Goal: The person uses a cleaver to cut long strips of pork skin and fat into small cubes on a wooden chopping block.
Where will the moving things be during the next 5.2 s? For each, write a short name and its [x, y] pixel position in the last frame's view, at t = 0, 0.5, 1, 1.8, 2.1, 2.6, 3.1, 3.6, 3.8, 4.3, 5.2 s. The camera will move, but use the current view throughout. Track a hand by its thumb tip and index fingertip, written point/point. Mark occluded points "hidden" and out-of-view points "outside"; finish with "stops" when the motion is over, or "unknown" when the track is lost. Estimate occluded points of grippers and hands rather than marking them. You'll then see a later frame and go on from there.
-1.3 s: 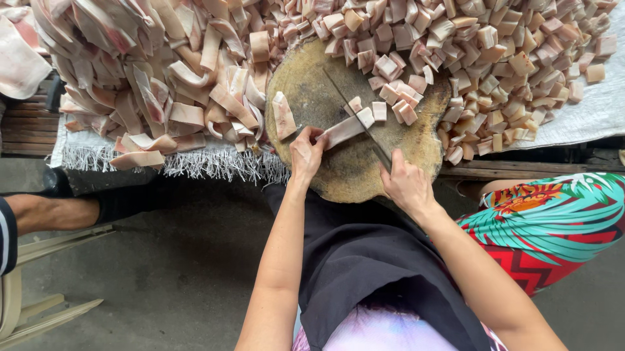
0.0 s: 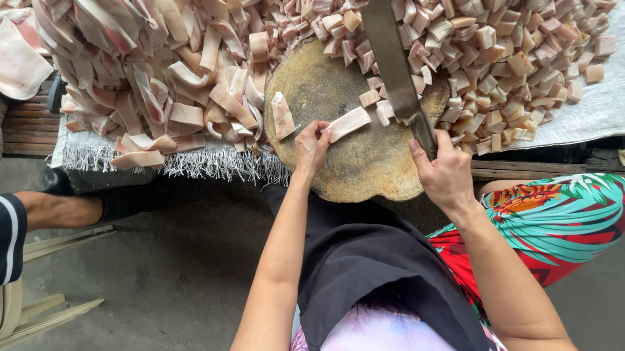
steel cleaver: [396, 74] [369, 109] [355, 112] [353, 110] [372, 110] [372, 130] [388, 107] [360, 107] [372, 118] [352, 116] [391, 104]
short tapered pork skin strip: [282, 116] [282, 116] [282, 116] [282, 116] [282, 116] [281, 111] [349, 119] [346, 126] [346, 125] [350, 126] [355, 127]
left hand: [327, 130]/[326, 126] [332, 127]/[330, 122] [338, 127]/[336, 123] [339, 126]/[336, 121] [329, 126]/[327, 117] [284, 115]/[281, 107] [341, 124]/[333, 122] [338, 125]/[333, 123] [337, 123]/[335, 121] [334, 125]/[334, 116] [345, 128]/[341, 126]
right hand: [411, 145]/[424, 144] [392, 159]/[406, 159] [378, 158]/[393, 154] [373, 160]/[388, 160] [390, 167]/[403, 166] [393, 175]/[408, 173] [404, 164]/[416, 163] [382, 157]/[396, 157] [395, 165]/[407, 164] [374, 163]/[389, 158] [412, 173]/[423, 173]

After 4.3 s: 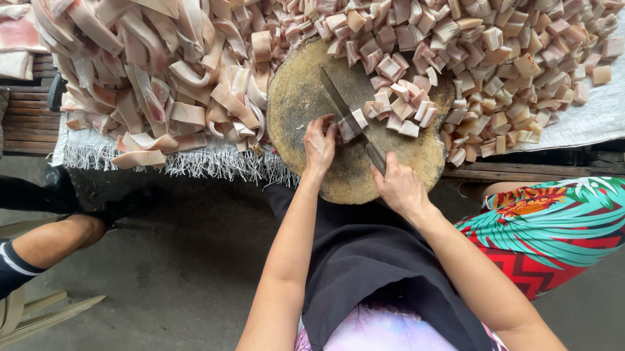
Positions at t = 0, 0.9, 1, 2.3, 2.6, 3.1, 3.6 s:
steel cleaver: [351, 118] [390, 106] [376, 121] [402, 122] [486, 78] [519, 17] outside
bunch of pork skin cubes: [402, 105] [402, 105] [402, 105] [402, 105] [411, 103] outside outside
left hand: [333, 126]/[332, 117] [344, 129]/[340, 128] [343, 130]/[339, 129] [353, 113]/[349, 104] [434, 129]/[415, 85] [480, 22]/outside outside
right hand: [373, 165]/[388, 160] [411, 175]/[423, 175] [404, 182]/[416, 180] [423, 172]/[435, 165] [478, 150]/[489, 146] [496, 94]/[507, 93] [509, 45]/[518, 51]

